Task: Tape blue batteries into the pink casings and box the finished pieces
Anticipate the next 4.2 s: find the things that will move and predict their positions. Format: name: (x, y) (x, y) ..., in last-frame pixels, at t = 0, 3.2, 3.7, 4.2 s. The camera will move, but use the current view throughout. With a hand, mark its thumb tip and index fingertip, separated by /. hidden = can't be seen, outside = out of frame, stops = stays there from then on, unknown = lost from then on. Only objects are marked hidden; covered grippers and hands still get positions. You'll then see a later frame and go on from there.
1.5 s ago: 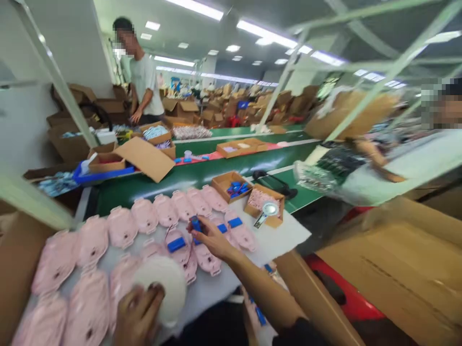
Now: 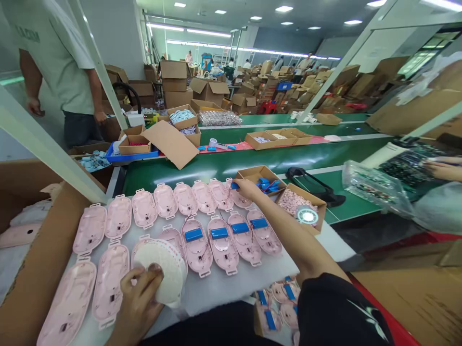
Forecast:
white tape roll: (159, 270) (184, 258) (182, 263) (180, 268)
left hand: (158, 283)/(165, 276) (189, 269)/(187, 251) unknown
right hand: (239, 190)/(232, 183) (226, 295)/(223, 293) (256, 174)/(258, 174) (241, 187)/(240, 186)

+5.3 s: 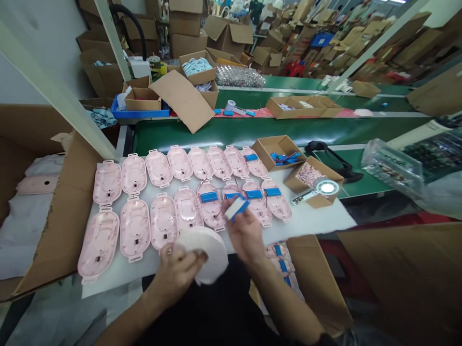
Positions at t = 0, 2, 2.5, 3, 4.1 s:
white tape roll: (201, 254) (194, 212) hidden hidden (196, 229)
blue battery pack: (237, 208) hidden (186, 203) stops
blue battery pack: hidden hidden (284, 152) (286, 151) (229, 228)
left hand: (194, 257)/(199, 248) (193, 222)/(194, 212) unknown

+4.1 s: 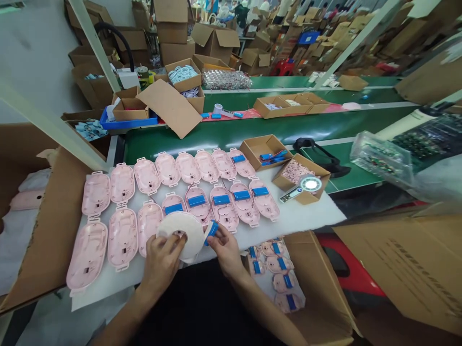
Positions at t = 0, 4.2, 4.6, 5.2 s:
white tape roll: (181, 235) (170, 236) (166, 246) (162, 245)
blue battery pack: (212, 232) (219, 160) stops
blue battery pack: hidden (238, 148) (199, 214) (187, 237)
left hand: (173, 252)/(186, 237) (171, 250)/(170, 239) (164, 259)/(171, 250) (156, 259)/(170, 248)
right hand: (205, 240)/(206, 225) (237, 142)/(233, 139) (195, 223)/(193, 203) (184, 250)/(181, 224)

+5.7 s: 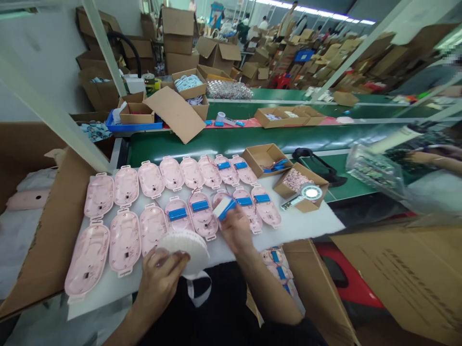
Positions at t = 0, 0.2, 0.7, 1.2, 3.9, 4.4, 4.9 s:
white tape roll: (183, 252) (164, 235) (166, 229) (161, 231) hidden hidden (181, 227)
blue battery pack: (226, 209) (255, 164) (207, 166) (204, 167) (209, 164) stops
blue battery pack: hidden hidden hidden hidden hidden (286, 135) (237, 198)
left hand: (175, 261)/(185, 253) (172, 248)/(171, 242) (170, 241)/(170, 231) (164, 243)/(165, 234) unknown
right hand: (225, 211)/(225, 198) (252, 167)/(258, 157) (212, 170)/(205, 165) (209, 169)/(203, 166) unknown

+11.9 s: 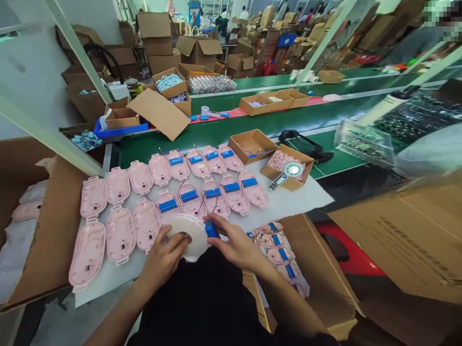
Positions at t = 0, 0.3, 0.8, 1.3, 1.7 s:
white tape roll: (186, 235) (174, 229) (148, 233) (138, 233) (135, 231)
blue battery pack: (211, 230) (203, 223) (169, 161) (154, 169) (156, 170)
left hand: (176, 246)/(189, 239) (171, 242)/(180, 233) (151, 241)/(148, 234) (138, 240)/(139, 234) (134, 241)/(135, 233)
right hand: (209, 238)/(205, 214) (203, 225)/(211, 209) (167, 168)/(171, 155) (158, 171)/(152, 168) (159, 171)/(153, 168)

